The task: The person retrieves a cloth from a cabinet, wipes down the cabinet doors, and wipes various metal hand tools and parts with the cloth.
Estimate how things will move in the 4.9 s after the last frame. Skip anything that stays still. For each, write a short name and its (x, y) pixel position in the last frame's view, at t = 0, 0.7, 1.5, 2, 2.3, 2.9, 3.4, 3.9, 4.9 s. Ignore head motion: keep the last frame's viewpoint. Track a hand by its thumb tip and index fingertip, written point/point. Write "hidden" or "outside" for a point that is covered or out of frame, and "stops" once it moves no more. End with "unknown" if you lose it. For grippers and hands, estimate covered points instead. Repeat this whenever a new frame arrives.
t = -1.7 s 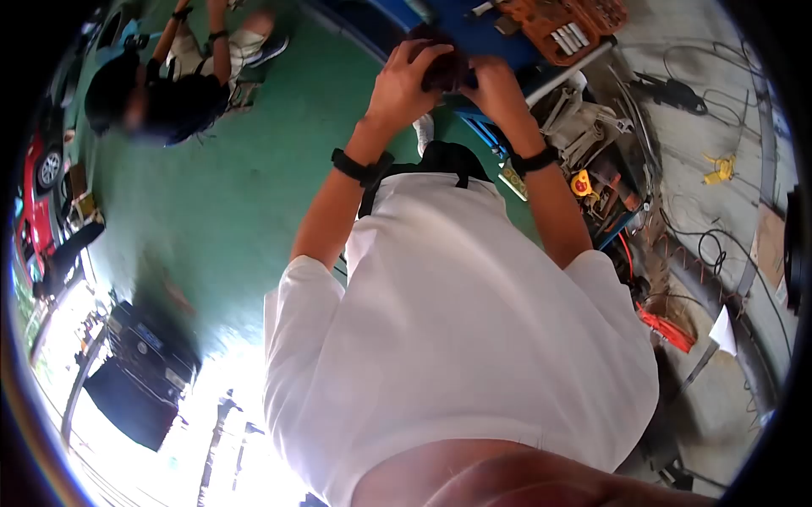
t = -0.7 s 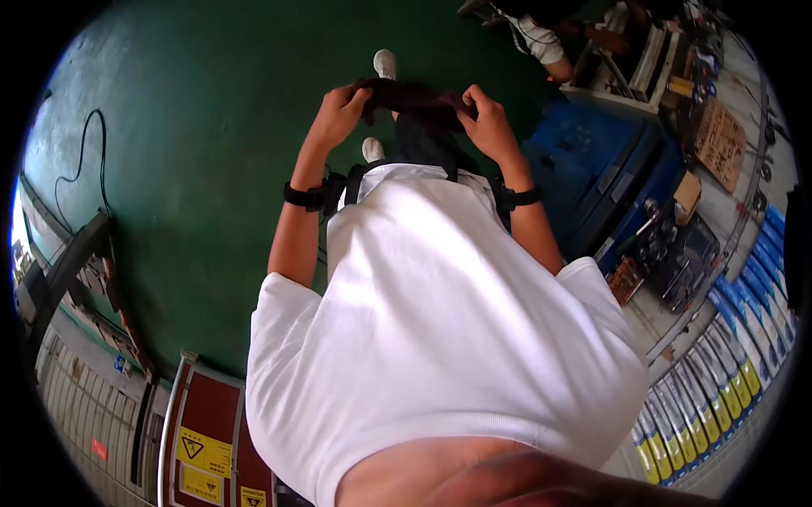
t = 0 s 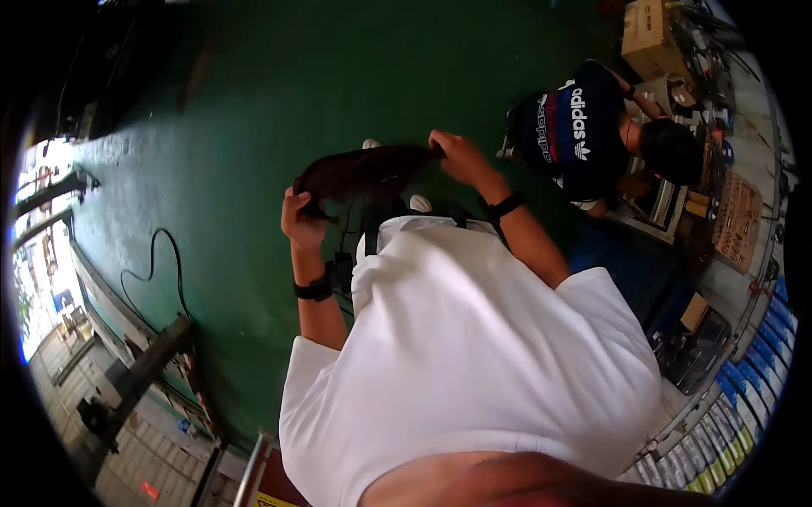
maroon cloth: (362, 174) outside outside outside outside outside outside outside outside
left hand: (303, 195)/(315, 183) outside unknown
right hand: (446, 157)/(435, 145) (530, 44)/(532, 47) outside outside outside outside (686, 15)/(683, 14) (667, 18)/(667, 22) outside

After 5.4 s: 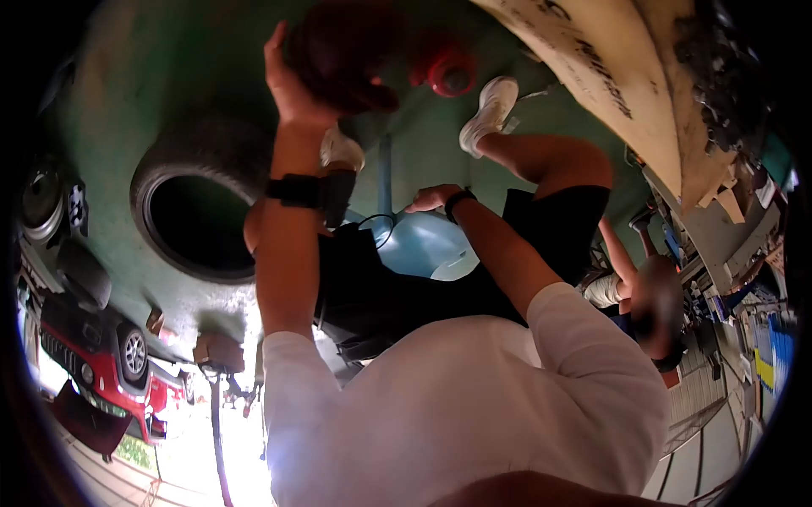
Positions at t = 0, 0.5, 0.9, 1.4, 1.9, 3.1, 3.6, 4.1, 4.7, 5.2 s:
maroon cloth: (345, 53) outside outside (314, 40) (285, 69) hidden hidden (396, 26) (464, 1) outside
light blue plastic chair: (425, 243) (421, 187) (421, 187) (421, 187) (421, 187) (421, 187) (421, 187) (421, 187) hidden hidden
left hand: (275, 34)/(340, 14) outside outside (205, 28)/outside (187, 76)/(275, 1) unknown
right hand: (405, 211)/(418, 206) (386, 160)/(400, 156) (619, 144)/(631, 114) (711, 53)/(703, 31) unknown

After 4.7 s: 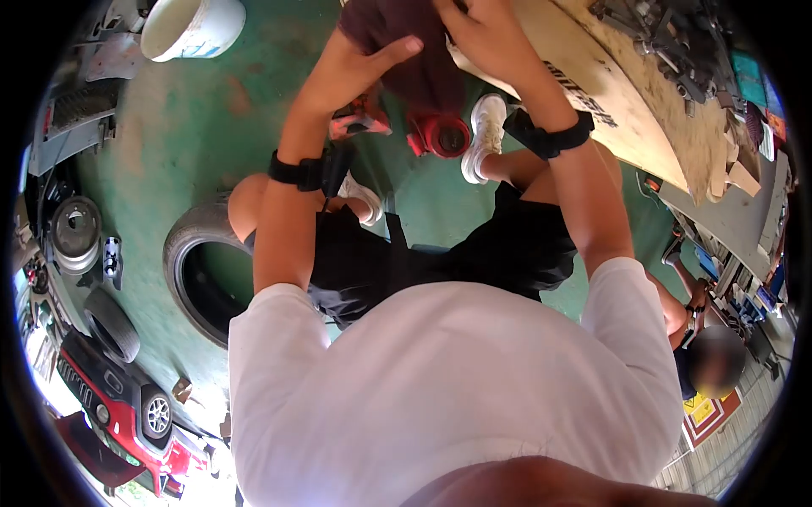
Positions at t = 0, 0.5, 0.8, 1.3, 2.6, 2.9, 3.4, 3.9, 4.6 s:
maroon cloth: (406, 44) (382, 25) (365, 18) (361, 27) (345, 2) (356, 14) outside (393, 5) outside
short slim metal tool bit: hidden hidden outside outside hidden hidden (386, 29) (299, 53) (356, 1)
left hand: (410, 44)/(403, 15) (417, 49)/(400, 14) (400, 35)/(380, 6) (372, 17)/outside (350, 43)/outside (360, 62)/(363, 18) (373, 54)/(371, 7) (277, 71)/(280, 31) (347, 21)/outside
right hand: outside/(430, 0) outside/(420, 2) outside (401, 1)/outside (368, 27)/outside (373, 33)/outside (387, 1)/outside outside (405, 34)/outside

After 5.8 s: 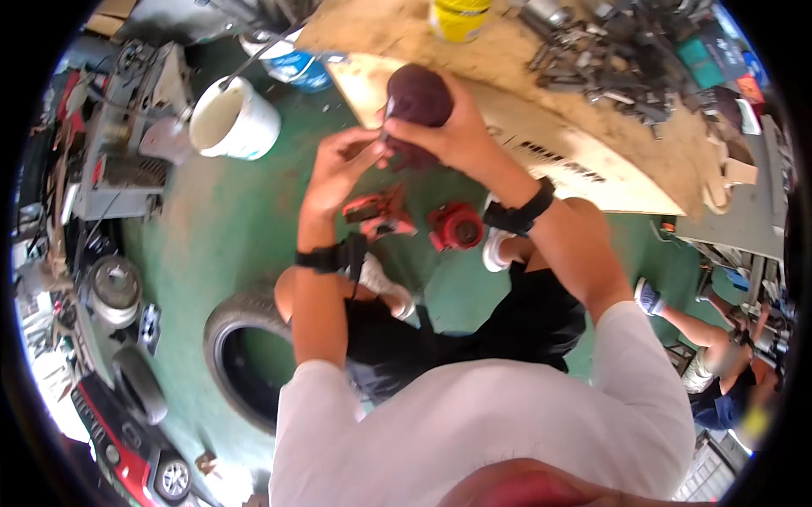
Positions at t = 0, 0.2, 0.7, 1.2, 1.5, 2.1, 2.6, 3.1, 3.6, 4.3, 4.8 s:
maroon cloth: (416, 108) (450, 93) (445, 121) (605, 74) (600, 78) (604, 76) (404, 145) (372, 125) (384, 142) (338, 148) (366, 146)
short slim metal tool bit: (383, 137) (401, 128) (409, 140) hidden hidden hidden hidden hidden hidden hidden hidden
black-handled screwdriver: hidden hidden hidden hidden hidden hidden hidden (615, 71) (447, 111) (306, 125) (323, 117)
left hand: (382, 147)/(388, 135) (387, 148)/(393, 140) (385, 149)/(391, 143) (383, 124)/(392, 120) (384, 124)/(393, 121) (398, 171)/(412, 100) (397, 159)/(393, 107) (314, 138)/(344, 102) (343, 169)/(366, 108) (361, 155)/(340, 119) (336, 132)/(374, 124)
right hand: (394, 126)/(400, 88) (414, 111)/(431, 74) (441, 133)/(454, 83) (617, 27)/(629, 17) (605, 34)/(619, 22) (575, 62)/(594, 35) (558, 83)/(550, 60) (637, 85)/(629, 67) (505, 112)/(471, 88) (378, 171)/(378, 144) (380, 175)/(391, 146)

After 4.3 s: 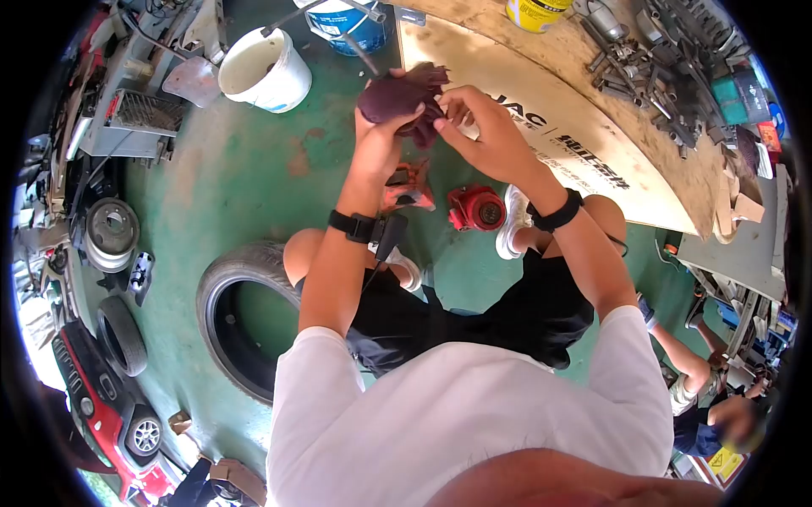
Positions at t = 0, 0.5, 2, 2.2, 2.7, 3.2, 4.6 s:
maroon cloth: (402, 100) (427, 104) (435, 109) (416, 94) (402, 100) (410, 96) (406, 92)
black-handled screwdriver: (374, 71) (390, 69) (402, 81) (451, 99) (436, 110) (449, 103) (454, 109)
left hand: (425, 111)/(408, 73) (402, 85)/(435, 87) (454, 130)/(435, 73) (434, 105)/(398, 59) (413, 96)/(399, 80) (407, 84)/(406, 72) (411, 81)/(394, 64)
right hand: (441, 128)/(444, 103) (439, 133)/(448, 111) (458, 127)/(456, 101) (457, 122)/(457, 99) (445, 128)/(446, 112) (450, 119)/(450, 93) (458, 115)/(469, 125)

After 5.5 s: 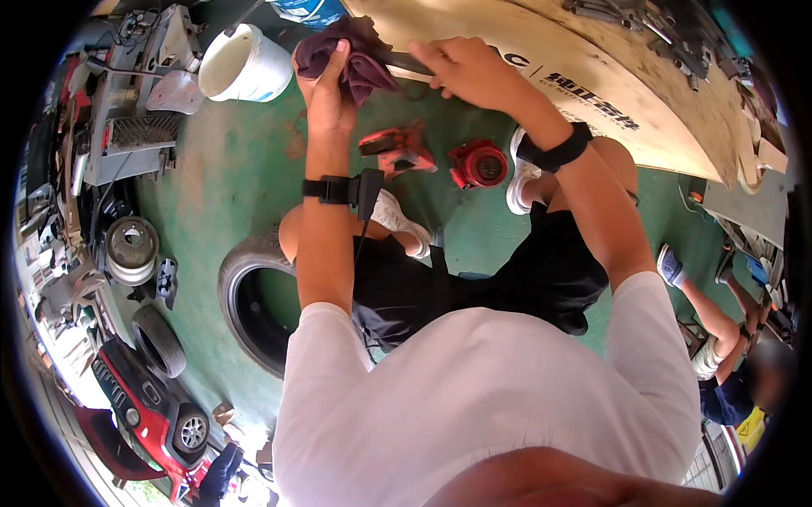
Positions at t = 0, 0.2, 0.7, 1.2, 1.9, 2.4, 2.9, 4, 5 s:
maroon cloth: (346, 57) (352, 56) (363, 55) (340, 54) (311, 48) (364, 51) (373, 55) (337, 77) (385, 66)
black-handled screwdriver: (401, 61) (404, 71) (421, 62) (395, 55) (688, 42) (685, 57) hidden hidden hidden
dark-handled metal hand tool: hidden hidden hidden hidden hidden hidden (709, 39) (383, 117) (422, 42)
left hand: (339, 44)/(333, 33) (340, 48)/(326, 34) (359, 48)/(340, 35) (336, 44)/(302, 27) (290, 37)/(280, 38) (357, 35)/(331, 29) (361, 45)/(347, 21) (306, 76)/(312, 33) (392, 61)/(372, 36)
right hand: (411, 51)/(435, 77) (409, 59)/(431, 93) (416, 78)/(426, 63) (407, 74)/(407, 53) (679, 49)/(684, 31) (677, 65)/(685, 46) (695, 40)/(706, 29) (368, 107)/(379, 125) (435, 45)/(439, 47)

